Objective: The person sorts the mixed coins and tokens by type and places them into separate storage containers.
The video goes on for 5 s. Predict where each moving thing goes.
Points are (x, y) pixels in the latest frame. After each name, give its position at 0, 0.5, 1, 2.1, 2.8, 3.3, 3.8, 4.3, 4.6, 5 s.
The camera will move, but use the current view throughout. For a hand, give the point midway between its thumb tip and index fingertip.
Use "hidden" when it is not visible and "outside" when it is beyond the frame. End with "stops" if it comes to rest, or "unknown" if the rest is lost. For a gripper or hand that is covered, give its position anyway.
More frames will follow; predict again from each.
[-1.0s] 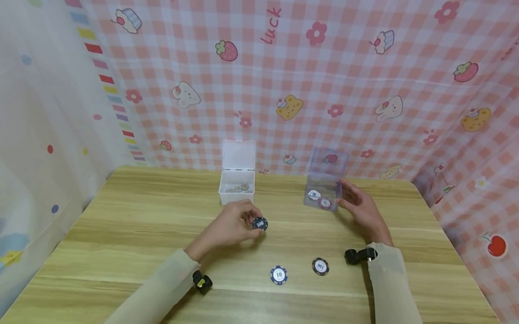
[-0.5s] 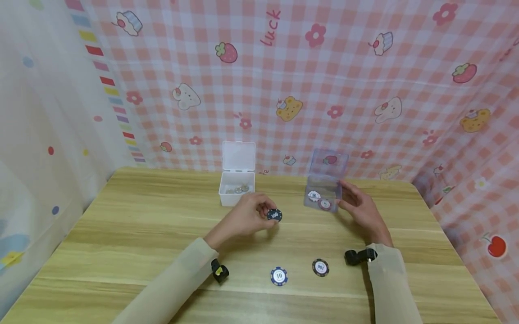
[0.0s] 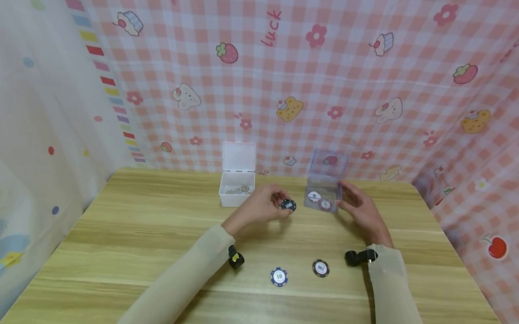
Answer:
black poker chip with white markings: (288, 205) (301, 191) (310, 182) (314, 193) stops
left hand: (288, 205) (299, 191) (308, 183) (314, 181) (305, 185) (300, 200) (293, 219) (289, 242) (285, 257) (279, 269)

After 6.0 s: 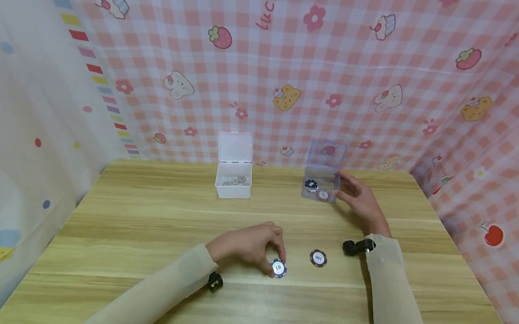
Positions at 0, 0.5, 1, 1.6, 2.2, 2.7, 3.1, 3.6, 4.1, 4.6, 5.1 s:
blue and white 10 poker chip: (278, 267) (278, 270) (280, 258) (286, 237) (290, 217) (296, 205) (300, 196) (307, 187) (312, 178) (312, 193) (312, 193)
left hand: (276, 265) (276, 267) (277, 256) (283, 236) (287, 218) (293, 205) (298, 197) (304, 187) (309, 179) stops

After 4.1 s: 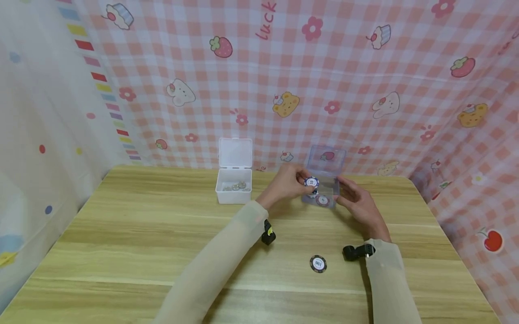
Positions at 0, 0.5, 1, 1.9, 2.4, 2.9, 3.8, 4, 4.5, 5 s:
blue and white 10 poker chip: (311, 183) (312, 198) stops
brown-rimmed white 100 poker chip: (318, 264) (318, 264) (318, 264) (318, 264) (318, 264) (318, 264) (319, 264) (318, 264) (316, 262) (316, 253)
left hand: (308, 184) (308, 183) (308, 182) (311, 209) (318, 229) (321, 247) (316, 262) (315, 263) (313, 260) (314, 251)

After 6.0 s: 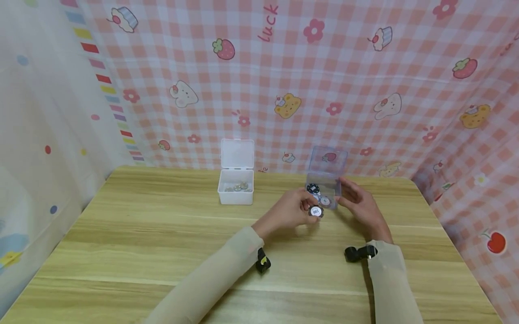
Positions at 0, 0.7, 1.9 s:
brown-rimmed white 100 poker chip: (316, 212) (322, 189) (327, 191)
left hand: (314, 211) (321, 189) (328, 177)

